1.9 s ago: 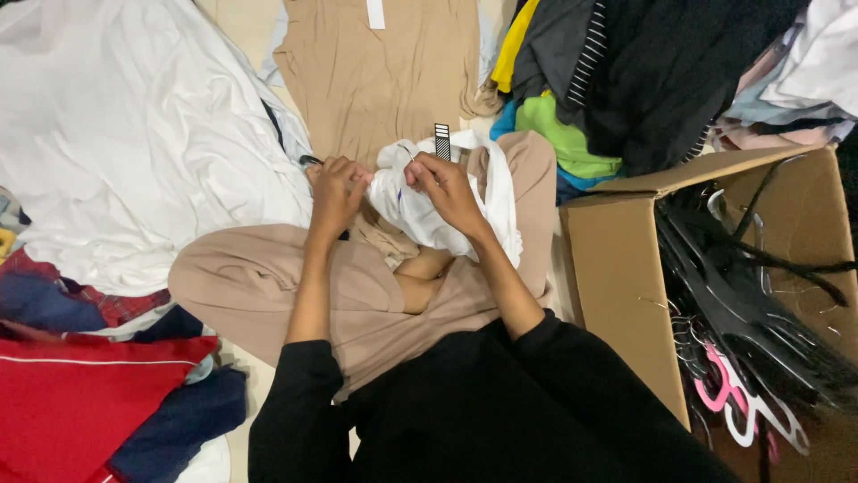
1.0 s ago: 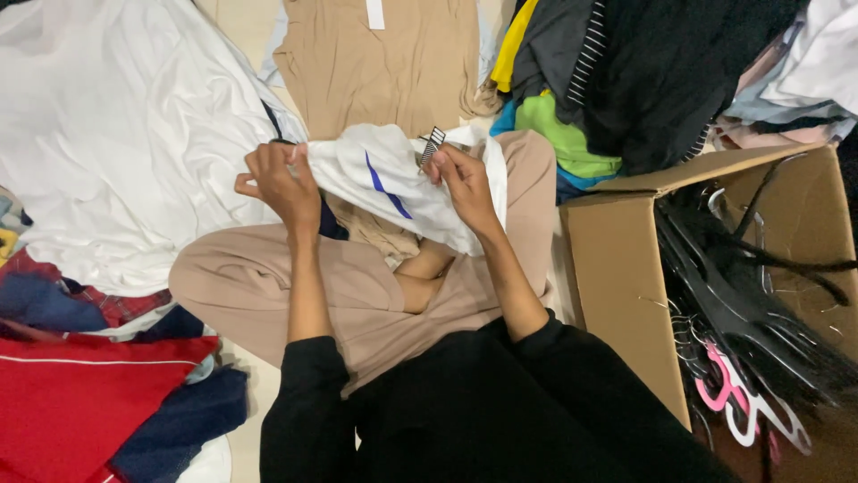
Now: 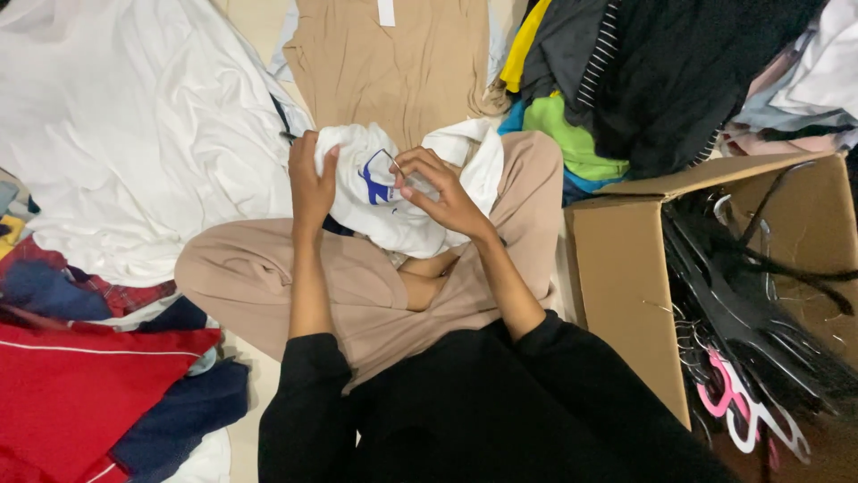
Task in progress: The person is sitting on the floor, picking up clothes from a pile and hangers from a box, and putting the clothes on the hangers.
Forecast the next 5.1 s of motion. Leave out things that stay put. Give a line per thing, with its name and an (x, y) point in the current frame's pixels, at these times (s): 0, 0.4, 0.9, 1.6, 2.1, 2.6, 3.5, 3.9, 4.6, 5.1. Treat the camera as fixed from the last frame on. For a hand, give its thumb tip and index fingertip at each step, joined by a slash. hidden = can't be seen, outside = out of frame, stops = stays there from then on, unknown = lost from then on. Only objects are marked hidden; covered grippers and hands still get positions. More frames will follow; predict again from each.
white shirt with blue lightning logo: (391, 199) (385, 187) (387, 194) (411, 178) (397, 158) (411, 159) (386, 148) (387, 154) (380, 157) (386, 166)
black hanger with metal hook: (402, 174) (410, 157) (424, 158) (448, 147) (429, 125) (456, 93) (462, 102) (464, 114) (455, 112) (455, 120)
left hand: (334, 143)/(330, 147) (295, 137)/(303, 138) (276, 138)/(285, 147) (406, 200)/(382, 207) (452, 224)/(444, 198) (378, 200)/(380, 187) (303, 183)/(301, 180) (285, 173)/(303, 160) (300, 182)/(309, 173) (302, 174)/(324, 162)
right hand: (397, 184)/(394, 185) (396, 170)/(405, 165) (413, 178)/(423, 175) (437, 146)/(446, 150) (431, 130)/(425, 133) (455, 93)/(456, 87) (467, 82)/(468, 84) (470, 95)/(471, 96) (457, 96)/(457, 93) (454, 102)/(454, 98)

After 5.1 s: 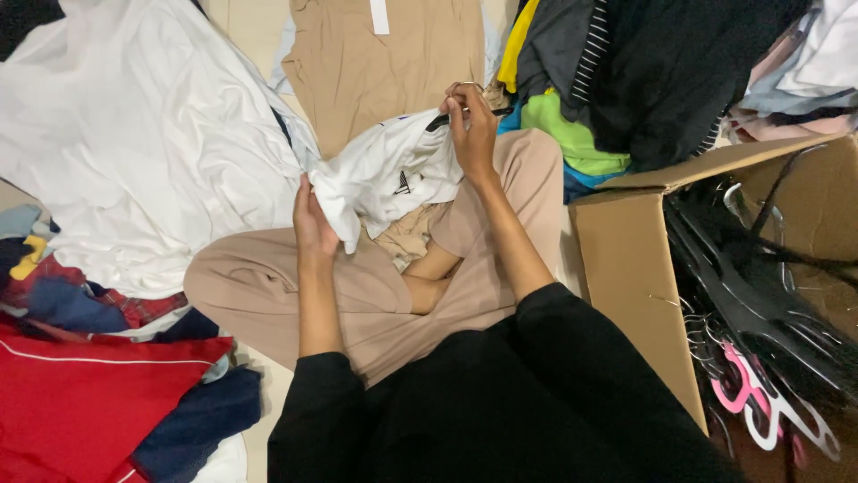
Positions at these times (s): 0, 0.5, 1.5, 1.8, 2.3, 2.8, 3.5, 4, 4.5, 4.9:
white shirt with blue lightning logo: (383, 168) (375, 184) (397, 180) (397, 175) (391, 165) (396, 137) (381, 151) (362, 162) (366, 167) (369, 171)
black hanger with metal hook: (449, 118) (417, 139) (429, 148) (436, 137) (448, 119) (485, 90) (456, 107) (469, 109) (462, 115) (465, 119)
left hand: (303, 179)/(324, 167) (327, 185)/(326, 165) (376, 187)/(375, 189) (362, 180)/(357, 183) (319, 163)/(317, 172) (251, 194)/(253, 188) (337, 182)/(342, 168) (263, 174)/(259, 167) (270, 180)/(280, 184) (264, 177)/(281, 198)
right hand: (447, 100)/(447, 97) (407, 139)/(402, 139) (408, 156)/(410, 143) (430, 124)/(422, 130) (454, 93)/(445, 106) (513, 56)/(502, 66) (462, 90)/(456, 104) (465, 98)/(454, 120) (455, 105)/(447, 125) (470, 106)/(454, 123)

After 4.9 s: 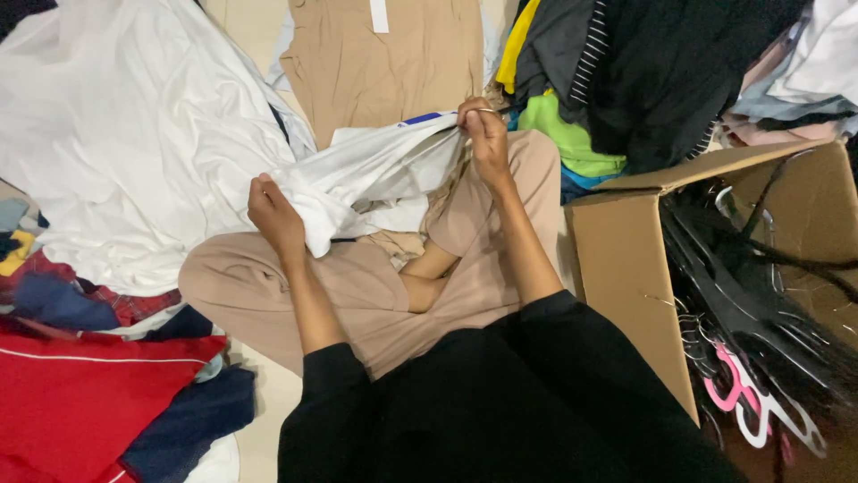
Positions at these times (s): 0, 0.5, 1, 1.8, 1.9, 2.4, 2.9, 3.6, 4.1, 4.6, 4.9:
white shirt with blue lightning logo: (369, 170) (388, 168) (392, 168) (391, 167) (393, 166) (396, 143) (400, 152) (410, 158) (403, 159) (408, 158) (412, 158)
black hanger with metal hook: (466, 121) (466, 119) (464, 119) (448, 130) (447, 129) (378, 105) (380, 124) (356, 152) (360, 145) (381, 147) (384, 148)
left hand: (262, 175)/(279, 197) (358, 172)/(328, 166) (339, 170)/(334, 179) (357, 174)/(346, 167) (376, 179)/(363, 167) (321, 160)/(318, 161) (325, 163)/(318, 172) (278, 168)/(285, 191) (286, 169)/(295, 192) (309, 169)/(306, 186) (367, 173)/(343, 175)
right hand: (472, 108)/(455, 125) (471, 101)/(457, 119) (469, 104)/(454, 122) (465, 105)/(452, 123) (461, 101)/(449, 122) (458, 129)/(471, 109) (463, 112)/(461, 114) (531, 100)/(533, 92) (443, 141)/(463, 122) (477, 121)/(472, 117) (473, 121)/(470, 122)

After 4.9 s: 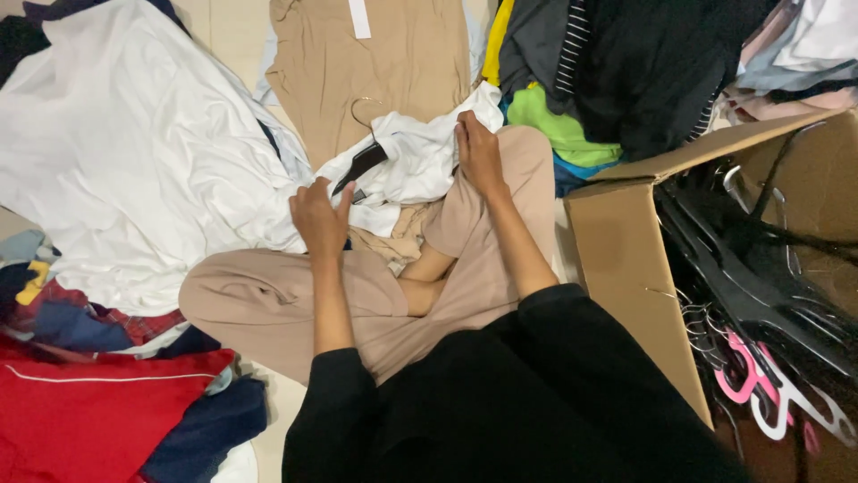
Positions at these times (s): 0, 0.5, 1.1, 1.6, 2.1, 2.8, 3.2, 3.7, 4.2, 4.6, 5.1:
white shirt with blue lightning logo: (399, 164) (396, 169) (387, 163) (378, 163) (382, 162) (369, 160) (372, 156) (372, 164) (371, 167) (374, 167) (357, 177)
black hanger with metal hook: (370, 156) (360, 162) (349, 176) (326, 159) (351, 181) (369, 175) (363, 177) (351, 185) (346, 189) (344, 182) (380, 135)
left hand: (355, 182)/(333, 186) (359, 174)/(344, 163) (345, 185)/(313, 202) (313, 172)/(300, 186) (356, 185)/(322, 196) (378, 176)/(386, 171) (376, 183)/(369, 168) (360, 175)/(340, 192) (339, 183)/(332, 203) (359, 175)/(342, 183) (297, 194)/(282, 175)
right hand: (458, 121)/(455, 123) (467, 118)/(466, 117) (478, 110)/(477, 109) (423, 155)/(433, 149) (501, 103)/(486, 106) (450, 124)/(440, 118) (455, 122)/(440, 124) (476, 111)/(462, 101) (464, 113)/(471, 86) (420, 157)/(408, 130) (415, 138)/(408, 126)

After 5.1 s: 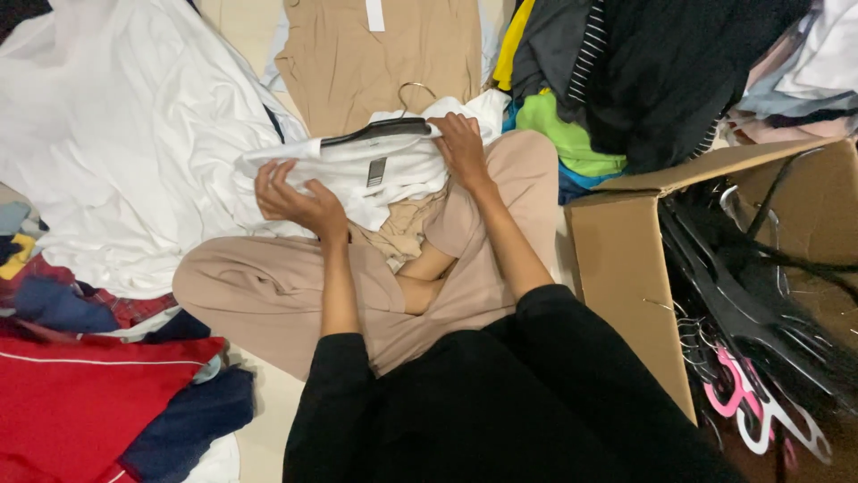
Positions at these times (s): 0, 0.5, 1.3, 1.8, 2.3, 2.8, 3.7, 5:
white shirt with blue lightning logo: (369, 168) (379, 158) (384, 162) (384, 164) (382, 176) (388, 131) (327, 157) (164, 149)
black hanger with metal hook: (395, 127) (399, 126) (359, 143) (353, 157) (375, 164) (385, 70) (302, 110) outside
left hand: (309, 180)/(295, 159) (311, 157)/(305, 144) (336, 159)/(315, 170) (336, 168)/(305, 183) (357, 165)/(326, 171) (403, 183)/(381, 160) (207, 203)/(199, 182) outside
right hand: (429, 133)/(423, 121) (434, 131)/(425, 117) (477, 115)/(467, 103) (489, 109)/(482, 117) (409, 164)/(409, 153) (396, 132)/(389, 126) (371, 65)/(377, 57) outside

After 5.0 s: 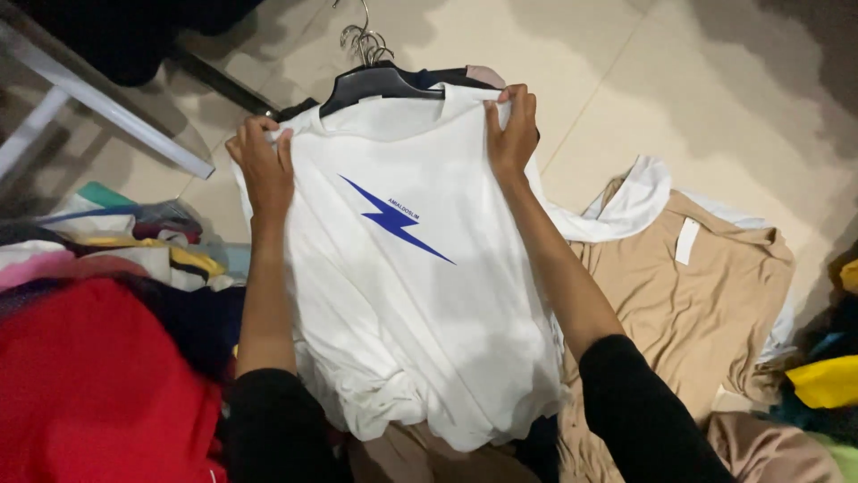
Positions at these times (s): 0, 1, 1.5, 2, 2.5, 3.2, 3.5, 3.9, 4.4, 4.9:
white shirt with blue lightning logo: (409, 268) (379, 243) (369, 255) (375, 235) stops
black hanger with metal hook: (375, 83) (354, 95) stops
beige shirt with white tag: (664, 315) (664, 315) (664, 315) (664, 315) (664, 315) (645, 356) (675, 380) (700, 393) (692, 400) (668, 396)
left hand: (291, 127)/(278, 134) (359, 350)/(319, 336) (305, 378)/(301, 371) (427, 387)/(417, 350) (429, 401)/(424, 361) outside/(578, 458) outside/(619, 469) (599, 481)/(619, 461) outside outside
right hand: (490, 100)/(501, 101) (550, 247)/(550, 232) (465, 293)/(474, 264) (442, 364)/(447, 330) (539, 416)/(539, 387) outside/(599, 482) outside outside/(728, 470) outside/(727, 462) outside

